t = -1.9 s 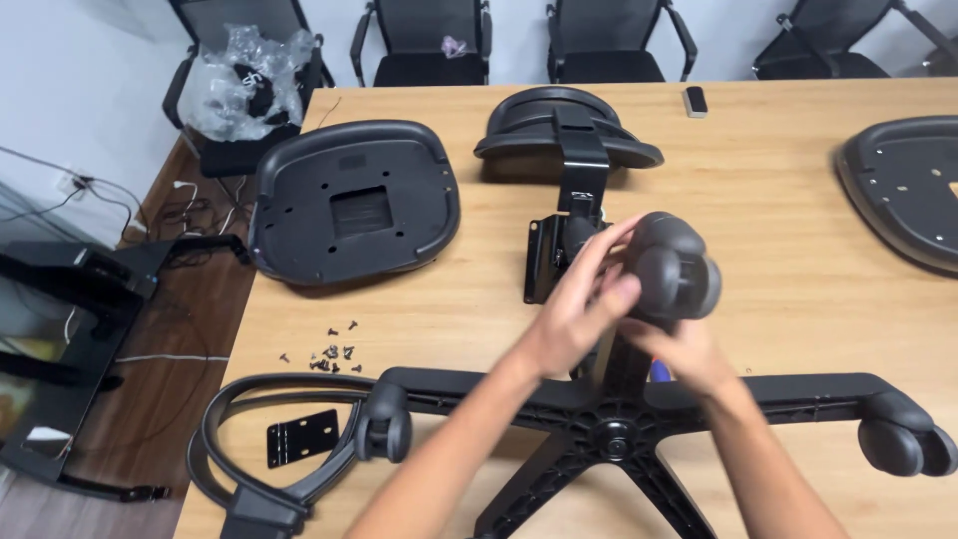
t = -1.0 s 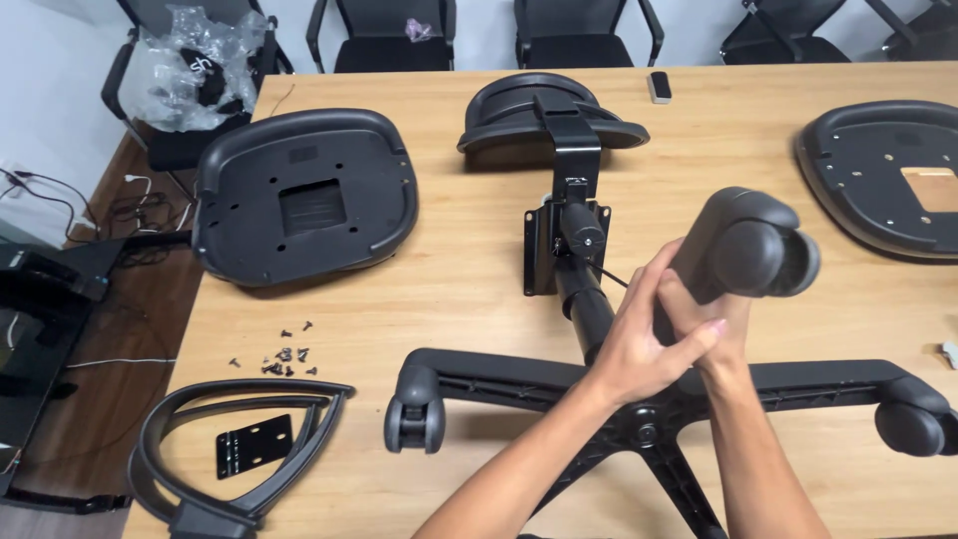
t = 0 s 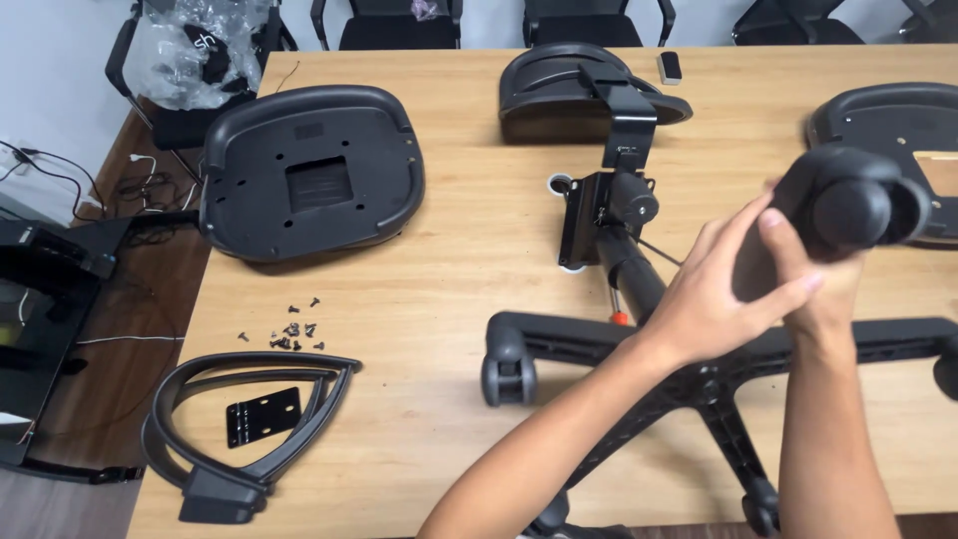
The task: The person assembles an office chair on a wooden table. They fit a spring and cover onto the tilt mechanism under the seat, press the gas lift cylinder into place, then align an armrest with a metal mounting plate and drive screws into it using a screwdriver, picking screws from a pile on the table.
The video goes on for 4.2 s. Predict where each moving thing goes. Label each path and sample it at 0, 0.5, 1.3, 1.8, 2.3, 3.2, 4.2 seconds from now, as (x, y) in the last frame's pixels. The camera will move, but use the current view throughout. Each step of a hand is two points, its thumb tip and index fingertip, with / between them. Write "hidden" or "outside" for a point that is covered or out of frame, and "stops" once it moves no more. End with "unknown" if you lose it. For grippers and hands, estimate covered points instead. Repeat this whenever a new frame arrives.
black wheeled chair base with gas lift and tilt mechanism: (644, 296) (631, 266) (656, 390) stops
blue and orange screwdriver: (618, 316) (618, 316) (618, 316) (622, 294) (544, 277) (364, 238) (180, 342)
left hand: (809, 294)/(760, 197) (722, 202)/(721, 168) (594, 263)/(599, 250) (605, 372)/(614, 358) (596, 362)/(593, 356) (378, 282)/(378, 281) (314, 321)/(316, 318)
right hand: (765, 218)/(786, 190) (742, 204)/(726, 145) (654, 330)/(668, 320) (645, 367)/(617, 343) (630, 351)/(610, 328) (523, 203)/(521, 201) (336, 325)/(340, 324)

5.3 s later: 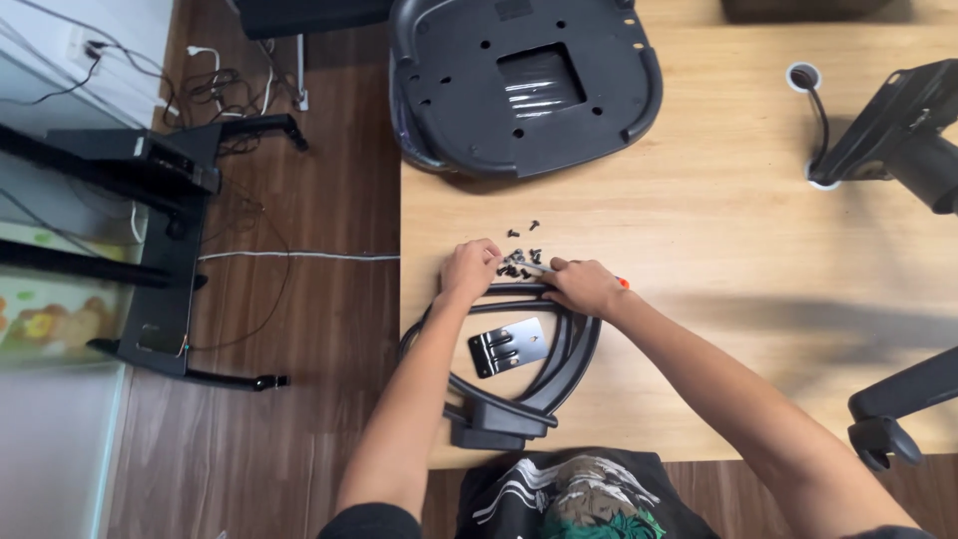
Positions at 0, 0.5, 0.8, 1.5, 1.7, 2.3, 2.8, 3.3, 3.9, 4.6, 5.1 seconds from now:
blue and orange screwdriver: (599, 280) (530, 291) (508, 351) (744, 206) (741, 312) (721, 342) (677, 342) (679, 339) (673, 342) (680, 354) (705, 357)
black loop armrest: (506, 356) (513, 368) (541, 369) (702, 326) (716, 293) (910, 453) (740, 396) (696, 371) (673, 377) (719, 426) (715, 398)
black metal mounting plate: (507, 346) (507, 346) (507, 346) (507, 346) (507, 346) (531, 333) (519, 327) (520, 332) (635, 325) (696, 303) (714, 298)
left hand: (500, 259)/(498, 257) (461, 281)/(453, 275) (475, 263)/(465, 267) (538, 267)/(540, 272) (583, 279)/(583, 276) (511, 321)/(509, 305) (485, 347)/(479, 307) (489, 347)/(478, 305) (570, 335)/(569, 253) (631, 315)/(638, 233) (655, 302)/(631, 245)
right hand: (545, 296)/(542, 280) (527, 323)/(532, 310) (509, 410)/(526, 361) (657, 296)/(697, 206) (679, 247)/(675, 237) (653, 282)/(643, 285) (622, 285)/(611, 291) (628, 274)/(615, 287) (627, 275)/(612, 282) (649, 278)/(645, 302) (671, 280)/(665, 295)

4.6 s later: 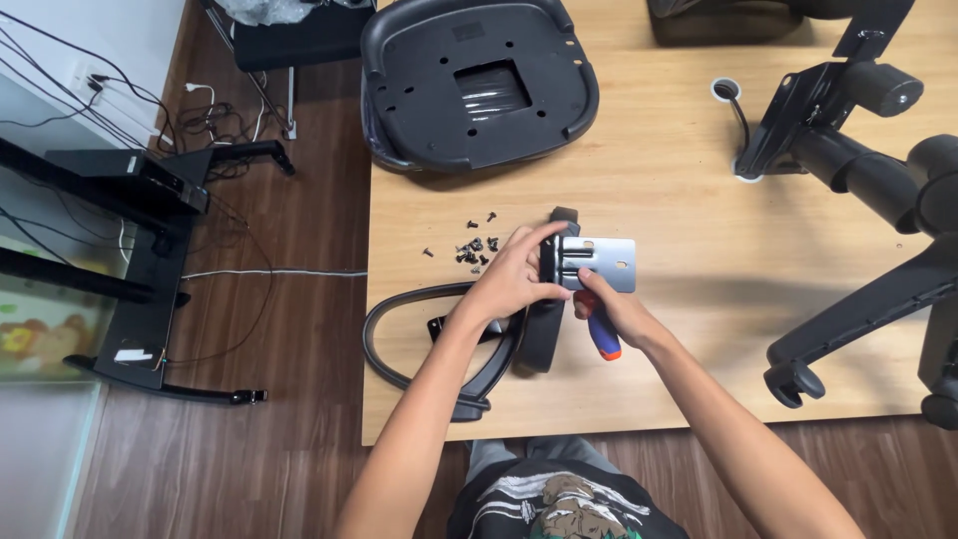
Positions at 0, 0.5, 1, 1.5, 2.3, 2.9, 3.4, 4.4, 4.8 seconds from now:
blue and orange screwdriver: (600, 325) (620, 326) (651, 307) (647, 300) (659, 328) (627, 337) (628, 328) (620, 325) (620, 325)
black loop armrest: (546, 299) (559, 294) (567, 295) (566, 294) (567, 296) (562, 297) (564, 290) (555, 288) (549, 276)
black metal mounting plate: (593, 264) (614, 264) (647, 255) (643, 259) (626, 272) (617, 276) (613, 271) (589, 271) (619, 247)
left hand: (563, 298)/(566, 225) (586, 288)/(569, 243) (594, 293)/(577, 242) (599, 293)/(566, 242) (587, 283)/(560, 247) (577, 281)/(555, 247) (576, 278)/(556, 245) (589, 276)/(563, 239) (596, 276)/(587, 255)
right hand: (583, 269)/(583, 293) (602, 270)/(600, 286) (637, 263)/(651, 223) (662, 254)/(639, 251) (645, 268)/(645, 278) (621, 297)/(612, 282) (617, 296)/(614, 281) (500, 210)/(491, 205) (491, 227)/(484, 230)

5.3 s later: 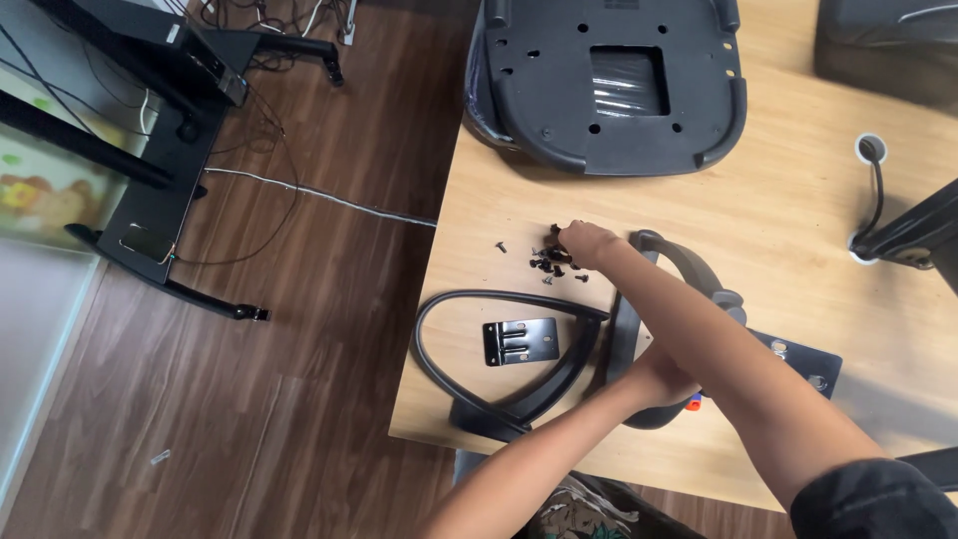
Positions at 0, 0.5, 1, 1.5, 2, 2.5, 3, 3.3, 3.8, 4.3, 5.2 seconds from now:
blue and orange screwdriver: (695, 401) (695, 401) (695, 401) (695, 401) (695, 401) (695, 401) (695, 401) (695, 401) (695, 401) (695, 401) (701, 379)
black loop armrest: (662, 326) (665, 328) (673, 336) (674, 353) stops
black metal mounting plate: (790, 364) (793, 366) (808, 363) (784, 368) (778, 372) (783, 373) (771, 376) (769, 376) (760, 374) (752, 372) (773, 357)
small black screw: hidden hidden (547, 255) (750, 301) (754, 341) (750, 339) (747, 341) (747, 340) (755, 346) (751, 346) (710, 318)
left hand: (713, 362)/(709, 358) (718, 365)/(716, 354) (727, 364)/(722, 339) (728, 354)/(705, 301) (730, 353)/(709, 302) (730, 351)/(710, 302) (731, 357)/(711, 307) (727, 353)/(706, 306) (723, 351)/(705, 305) (724, 351)/(705, 304) (716, 345)/(693, 300)
right hand: (578, 256)/(576, 249) (540, 269)/(537, 258) (545, 268)/(545, 252) (753, 313)/(738, 292) (776, 357)/(764, 344) (766, 349)/(753, 337) (761, 348)/(752, 335) (756, 341)/(753, 331) (764, 356)/(761, 321) (758, 358)/(767, 341) (672, 387)/(704, 374)

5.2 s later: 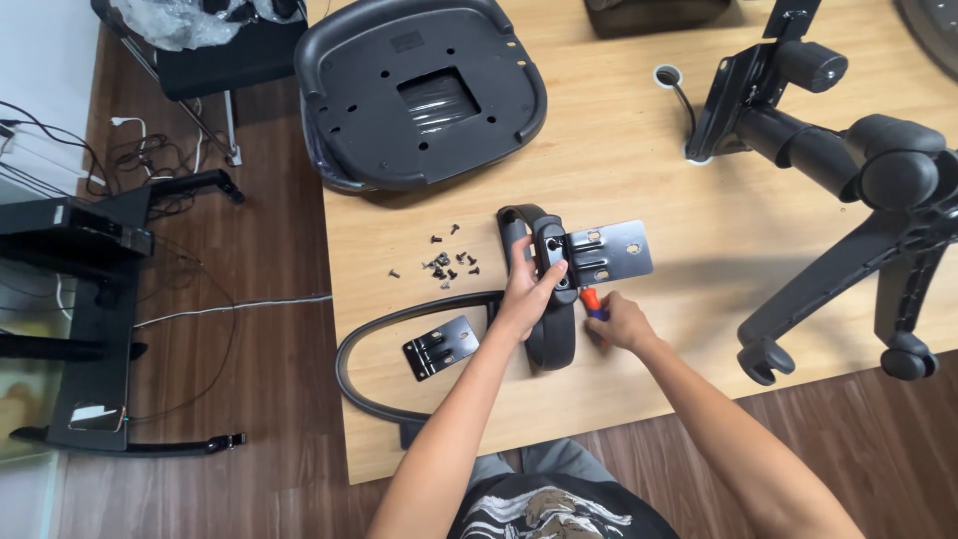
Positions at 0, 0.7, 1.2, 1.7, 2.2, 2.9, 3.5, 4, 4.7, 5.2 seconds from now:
blue and orange screwdriver: (593, 302) (679, 208) (628, 228) (614, 234) (598, 225) (597, 226) (579, 224) (590, 224) (583, 223) (581, 227)
right hand: (584, 322)/(608, 301) (695, 224)/(717, 186) (643, 251)/(647, 211) (633, 258)/(621, 223) (607, 243)/(605, 212) (600, 237)/(598, 195) (599, 239)/(586, 215) (577, 208)/(625, 204) (573, 230)/(592, 192) (571, 214)/(602, 205)

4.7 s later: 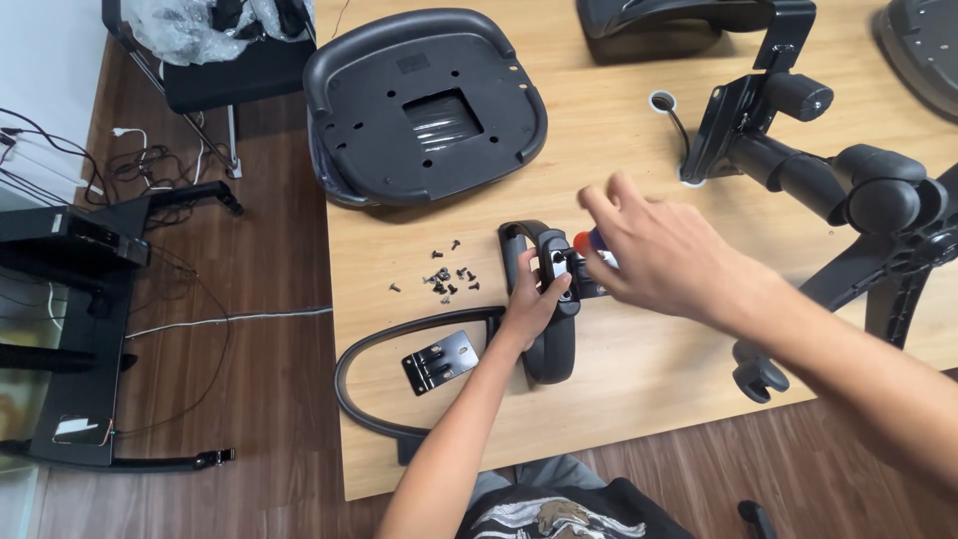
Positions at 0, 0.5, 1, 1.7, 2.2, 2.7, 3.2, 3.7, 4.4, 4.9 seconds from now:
right hand: (584, 247)/(603, 212) (582, 232)/(611, 225) (602, 245)/(597, 225) (591, 226)/(602, 211) (598, 247)/(598, 220) (595, 235)/(598, 198) (613, 243)/(605, 204) (589, 240)/(609, 199) (598, 248)/(600, 204) (605, 253)/(591, 196)

